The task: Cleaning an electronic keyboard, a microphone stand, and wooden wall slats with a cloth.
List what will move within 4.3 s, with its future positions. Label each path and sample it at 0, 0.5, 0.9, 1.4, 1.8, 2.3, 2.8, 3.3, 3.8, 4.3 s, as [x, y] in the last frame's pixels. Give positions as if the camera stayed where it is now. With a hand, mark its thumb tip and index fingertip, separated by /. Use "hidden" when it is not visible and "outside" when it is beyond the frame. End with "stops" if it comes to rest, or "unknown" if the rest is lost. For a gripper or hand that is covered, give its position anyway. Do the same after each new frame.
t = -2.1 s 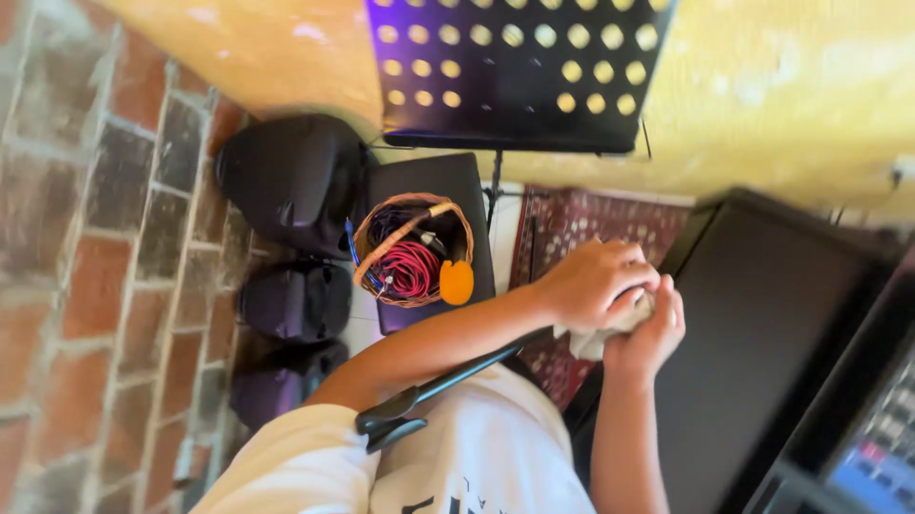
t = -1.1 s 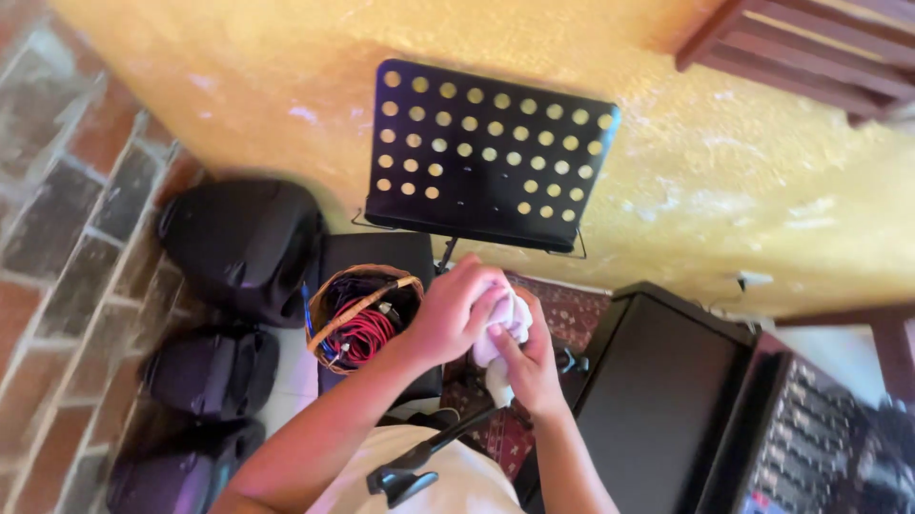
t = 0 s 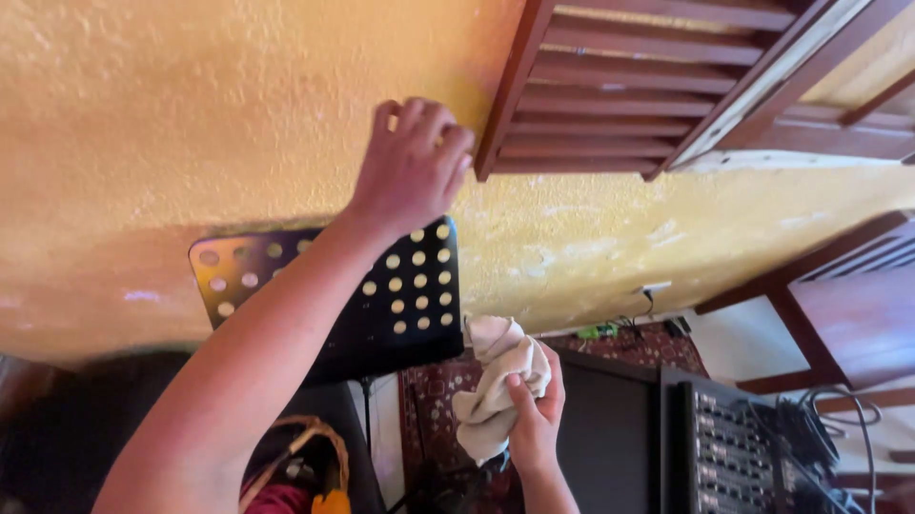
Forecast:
off-white cleaning cloth: [499, 383] [544, 234] outside outside outside [548, 79] [593, 25] outside outside [535, 52]
left hand: [467, 154]/[461, 141] [427, 90]/[409, 72] [427, 83]/[411, 74] [426, 79]/[416, 64] [428, 72]/[430, 34] [438, 77]/[434, 24] [435, 85]/[432, 31] [435, 89]/[438, 34] [431, 88]/[430, 38] [428, 86]/[426, 37]
right hand: [511, 376]/[525, 343] [545, 235]/[572, 213] [622, 2]/outside outside outside [497, 91]/[496, 83] [544, 43]/[543, 31] outside [497, 25]/outside [498, 90]/[513, 51]

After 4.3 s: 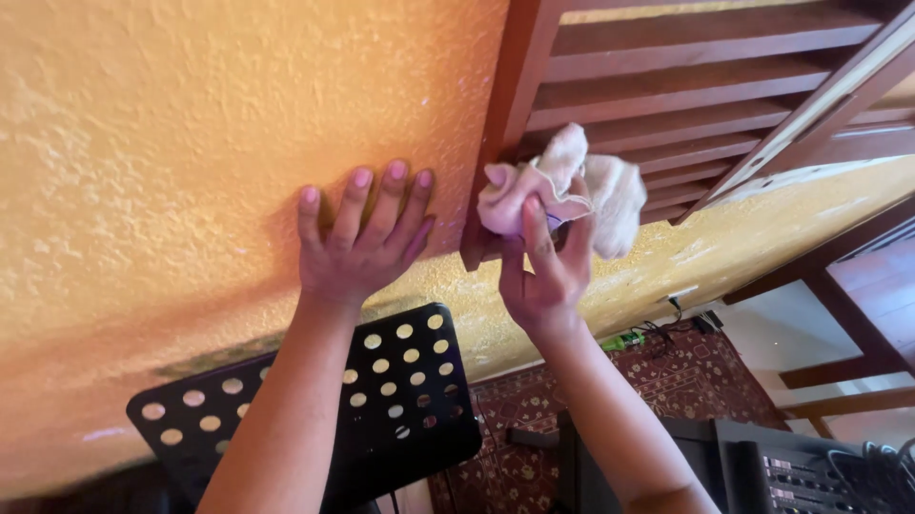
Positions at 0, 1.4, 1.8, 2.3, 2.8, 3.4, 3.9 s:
off-white cleaning cloth: [558, 193] [520, 159] [509, 213] [709, 89] [652, 96] [553, 230] [681, 105]
left hand: [426, 219]/[420, 173] [447, 215]/[438, 164] [446, 208]/[434, 153] [444, 208]/[440, 158] [439, 217]/[434, 171] [431, 221]/[424, 177] [431, 219]/[424, 176]
right hand: [513, 229]/[531, 198] [475, 171]/[491, 157] [471, 230]/[479, 226] [653, 125]/[727, 100] [599, 105]/[668, 62] [520, 230]/[559, 207] [611, 121]/[735, 95]

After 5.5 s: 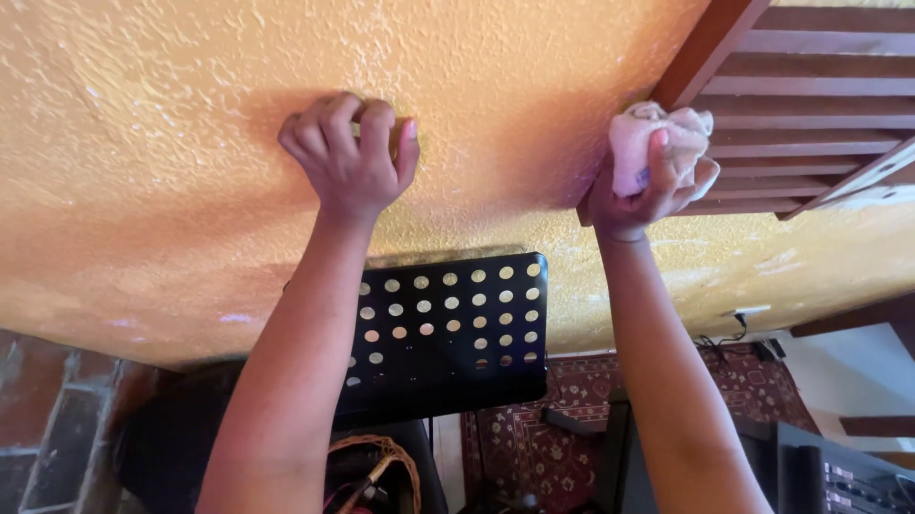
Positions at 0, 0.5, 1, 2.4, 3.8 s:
off-white cleaning cloth: [658, 147] [586, 20] [540, 56] [491, 29] hidden
left hand: [405, 117]/[384, 110] [406, 115]/[388, 107] [409, 106]/[391, 105] [400, 107]/[378, 94] [324, 95]/[315, 91]
right hand: [632, 135]/[663, 135] [534, 18]/outside [511, 63]/[530, 22] [443, 13]/outside unknown

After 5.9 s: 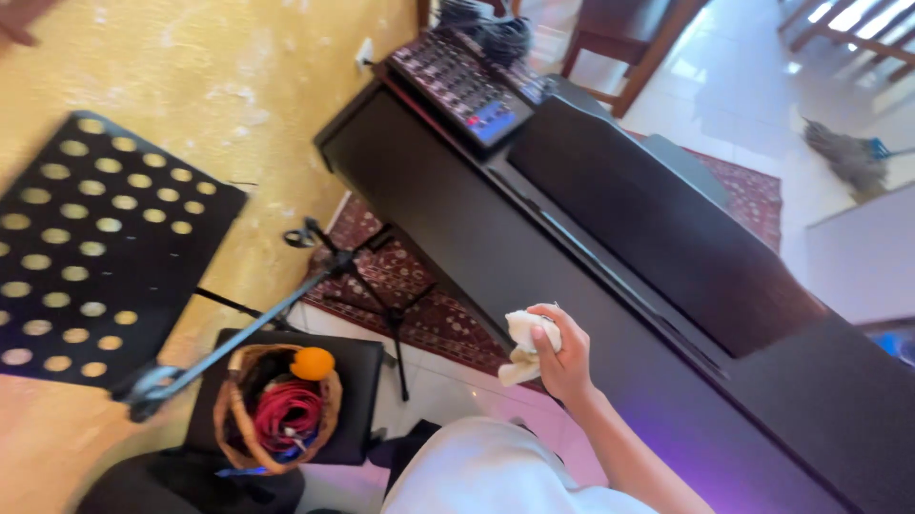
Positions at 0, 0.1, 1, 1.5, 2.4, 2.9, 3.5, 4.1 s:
off-white cleaning cloth: [529, 343] [564, 363] outside outside outside outside outside outside
right hand: [535, 325]/[533, 313] [571, 344]/[568, 330] outside/[847, 504] [840, 507]/[836, 503] outside outside outside outside/[855, 507]

